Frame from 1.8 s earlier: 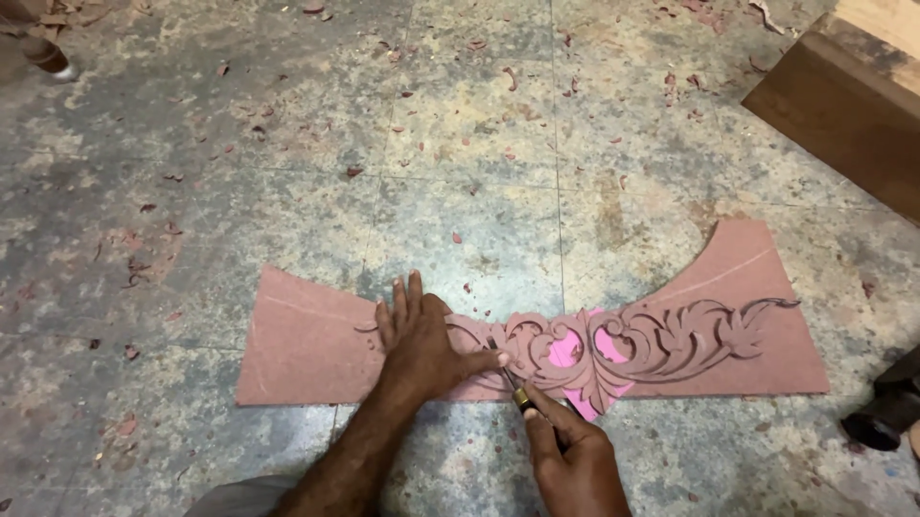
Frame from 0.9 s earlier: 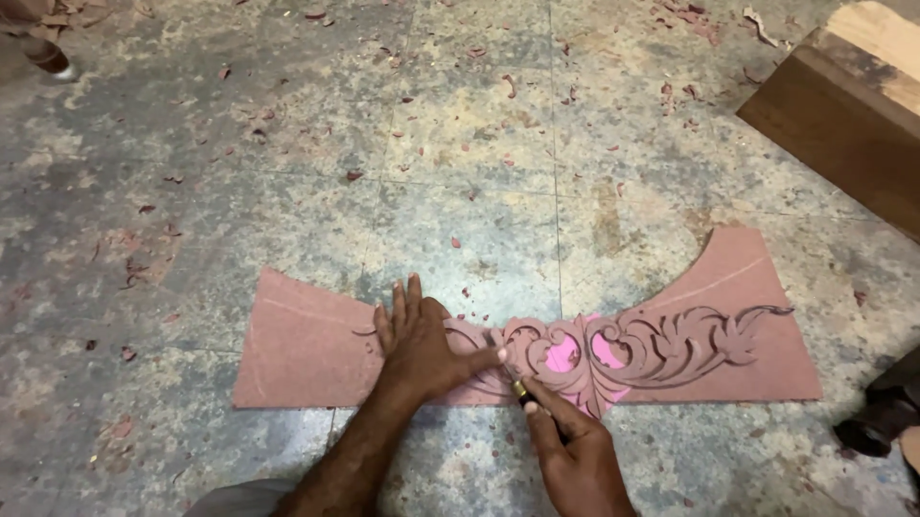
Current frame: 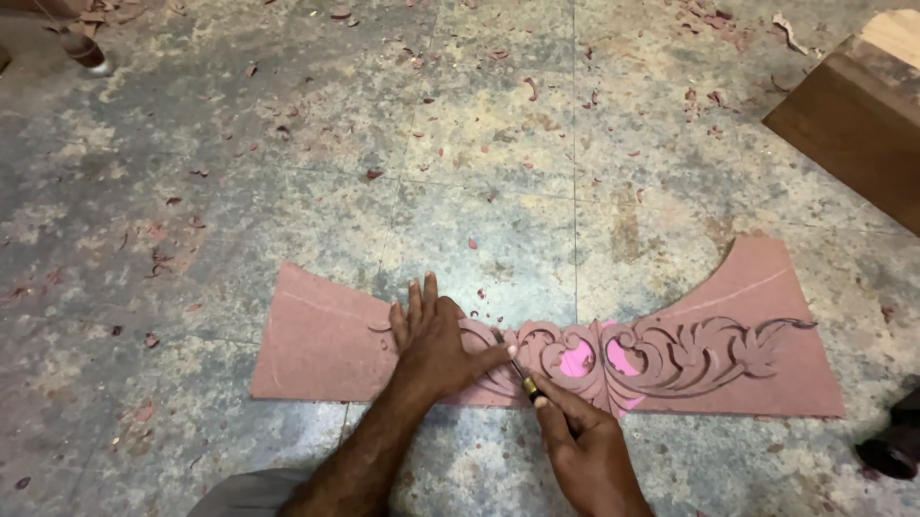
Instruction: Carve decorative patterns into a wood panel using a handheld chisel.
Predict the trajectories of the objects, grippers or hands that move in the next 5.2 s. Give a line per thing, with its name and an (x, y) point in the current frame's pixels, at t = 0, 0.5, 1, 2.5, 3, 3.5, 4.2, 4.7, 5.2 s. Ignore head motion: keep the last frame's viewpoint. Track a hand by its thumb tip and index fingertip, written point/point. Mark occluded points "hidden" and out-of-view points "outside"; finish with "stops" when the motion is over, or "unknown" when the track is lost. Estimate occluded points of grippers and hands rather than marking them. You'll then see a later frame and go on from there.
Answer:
small chisel with brass ferrule: (530, 388) (535, 405) (529, 392) (531, 406) (529, 395) (537, 392) (536, 395) (539, 369) (553, 392)
left hand: (510, 356)/(449, 313) (517, 374)/(445, 311) (511, 364)/(446, 310) (518, 373)/(448, 306) (514, 365)/(452, 311) (517, 365)/(453, 314) (514, 367)/(448, 310) (507, 343)/(458, 315) (497, 327)/(455, 305)
right hand: (539, 406)/(533, 379) (541, 421)/(538, 399) (539, 416)/(534, 391) (534, 427)/(537, 399) (537, 417)/(536, 392) (546, 416)/(541, 386) (541, 412)/(539, 391) (550, 395)/(545, 366) (561, 414)/(558, 389)

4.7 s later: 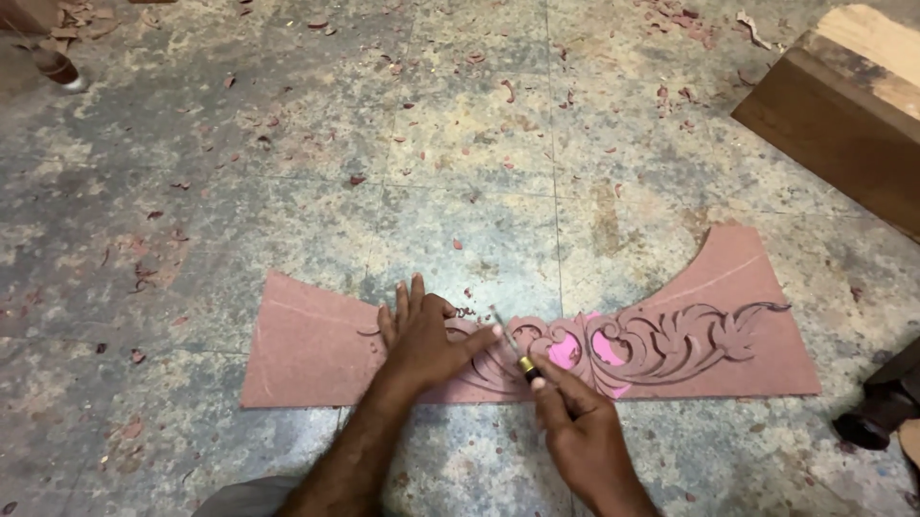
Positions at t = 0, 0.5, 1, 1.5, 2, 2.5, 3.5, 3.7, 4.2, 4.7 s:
small chisel with brass ferrule: (526, 366) (540, 389) (531, 400) (524, 395) (525, 392) (522, 388) (519, 379) (522, 364) (538, 373) (523, 407)
left hand: (494, 342)/(445, 316) (483, 327)/(441, 306) (509, 371)/(432, 305) (505, 367)/(432, 308) (505, 365)/(434, 306) (502, 359)/(438, 315) (499, 352)/(439, 313) (501, 346)/(446, 314) (479, 324)/(438, 305) (503, 374)/(435, 307)
right hand: (537, 392)/(532, 363) (549, 410)/(546, 385) (536, 417)/(532, 393) (534, 415)/(529, 390) (534, 411)/(528, 387) (530, 406)/(524, 383) (527, 397)/(520, 373) (530, 389)/(527, 361) (548, 401)/(542, 387) (527, 422)/(528, 396)

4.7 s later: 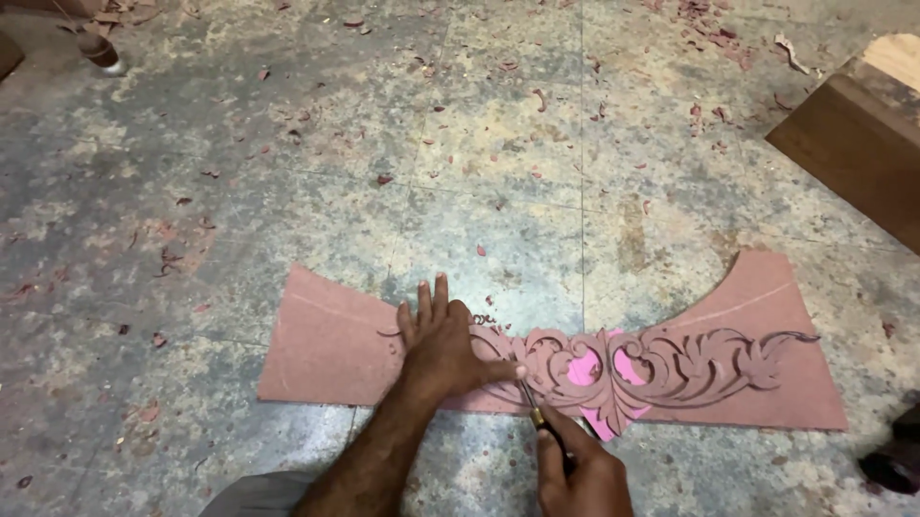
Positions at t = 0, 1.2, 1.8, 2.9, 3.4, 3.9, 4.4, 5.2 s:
small chisel with brass ferrule: (538, 416) (533, 394) (536, 381) (546, 376) (587, 356) (597, 358) (600, 367) (627, 383)
left hand: (520, 381)/(453, 309) (515, 360)/(455, 310) (515, 353)/(463, 317) (510, 317)/(494, 340) (471, 330)/(474, 327) (502, 372)/(507, 362) (503, 374)/(507, 370) (464, 435)/(475, 332)
right hand: (542, 431)/(544, 405) (541, 413)/(542, 385) (542, 401)/(539, 375) (550, 404)/(553, 368) (587, 383)/(587, 354) (597, 380)/(596, 354) (601, 389)/(600, 363) (618, 404)/(622, 404)

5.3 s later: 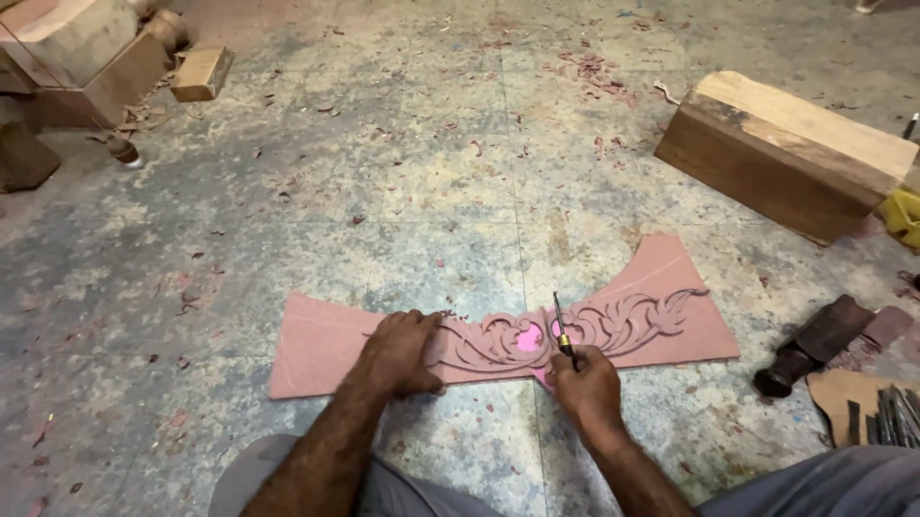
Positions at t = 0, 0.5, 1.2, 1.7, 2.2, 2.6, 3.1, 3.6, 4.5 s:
small chisel with brass ferrule: (563, 340) (569, 362) (565, 357) (560, 374) (560, 379) (552, 376) (561, 377) stops
carved pink wood panel: (510, 346) (550, 340) (551, 330) stops
left hand: (438, 392)/(438, 313) (505, 394)/(477, 307) (492, 326)/(468, 303) (545, 352)/(485, 315) (546, 359)/(484, 315) stops
right hand: (557, 355)/(562, 359) (568, 379)/(572, 367) (561, 381)/(563, 357) (564, 391)/(563, 376) (564, 391)/(563, 381) (552, 389)/(552, 379) (564, 391)/(564, 379) (569, 398)/(567, 387) (560, 396)/(557, 386)

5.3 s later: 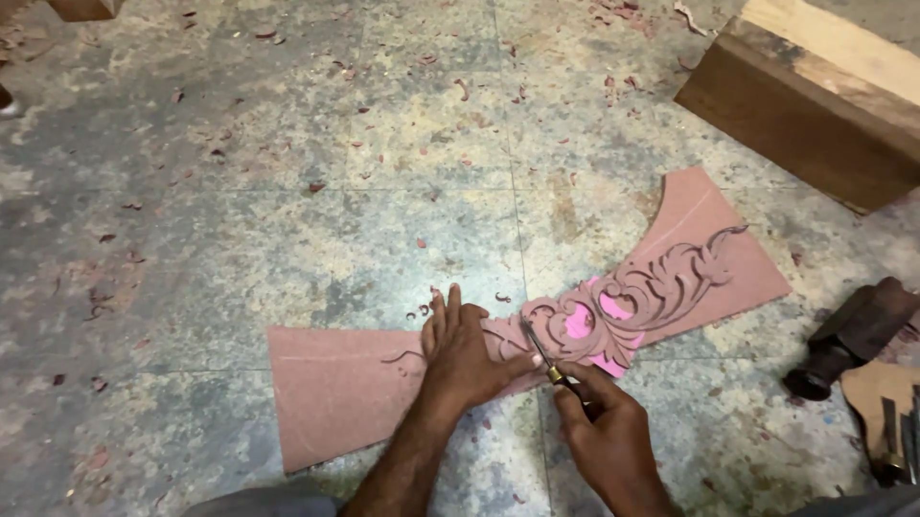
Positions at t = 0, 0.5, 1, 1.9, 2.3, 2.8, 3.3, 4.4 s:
small chisel with brass ferrule: (553, 375) (563, 388) (549, 388) (557, 369) (566, 380) (554, 384) (544, 354) (551, 378)
left hand: (539, 368)/(478, 316) (541, 370)/(472, 319) (534, 366)/(475, 316) (506, 338)/(473, 311) (543, 358)/(471, 316) (538, 361)/(475, 317) (535, 349)/(472, 315) (536, 358)/(476, 316)
right hand: (557, 395)/(557, 372) (572, 405)/(565, 384) (553, 407)/(549, 391) (562, 387)/(558, 365) (575, 394)/(565, 374) (558, 402)/(549, 388) (543, 374)/(542, 350) (557, 393)/(550, 380)

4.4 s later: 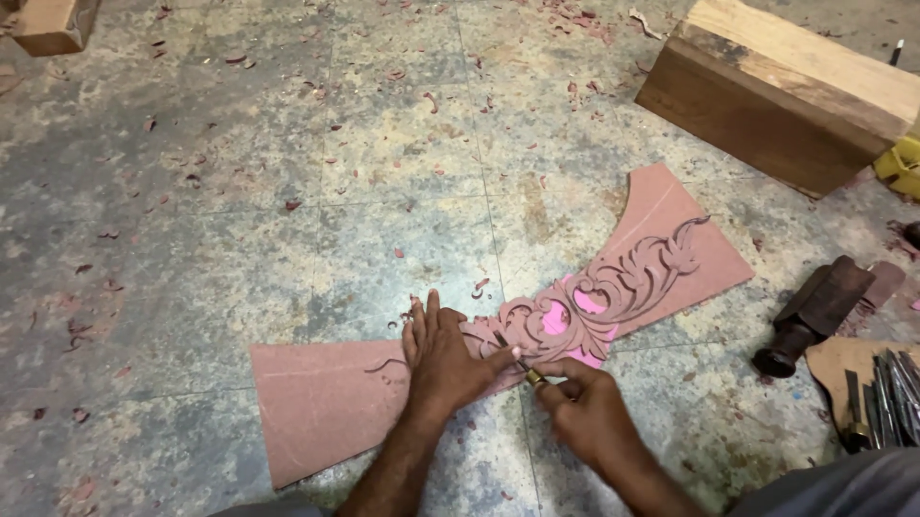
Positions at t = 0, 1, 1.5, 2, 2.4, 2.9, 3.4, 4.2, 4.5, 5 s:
small chisel with brass ferrule: (533, 378) (539, 376) (510, 366) (556, 336) (543, 352) (531, 391) (534, 393) (528, 384) (519, 383) (518, 383)
left hand: (518, 359)/(457, 321) (519, 360)/(458, 317) (503, 349)/(460, 317) (484, 348)/(497, 340) (489, 356)/(494, 349) (521, 363)/(456, 306) (523, 370)/(452, 320) (519, 366)/(450, 317) stops
right hand: (540, 392)/(533, 379) (550, 386)/(539, 370) (515, 386)/(513, 364) (559, 351)/(555, 332) (545, 366)/(544, 348) (533, 403)/(530, 387) (534, 401)/(531, 389) (533, 393)/(529, 376) (521, 393)/(518, 376) (523, 391)/(519, 374)

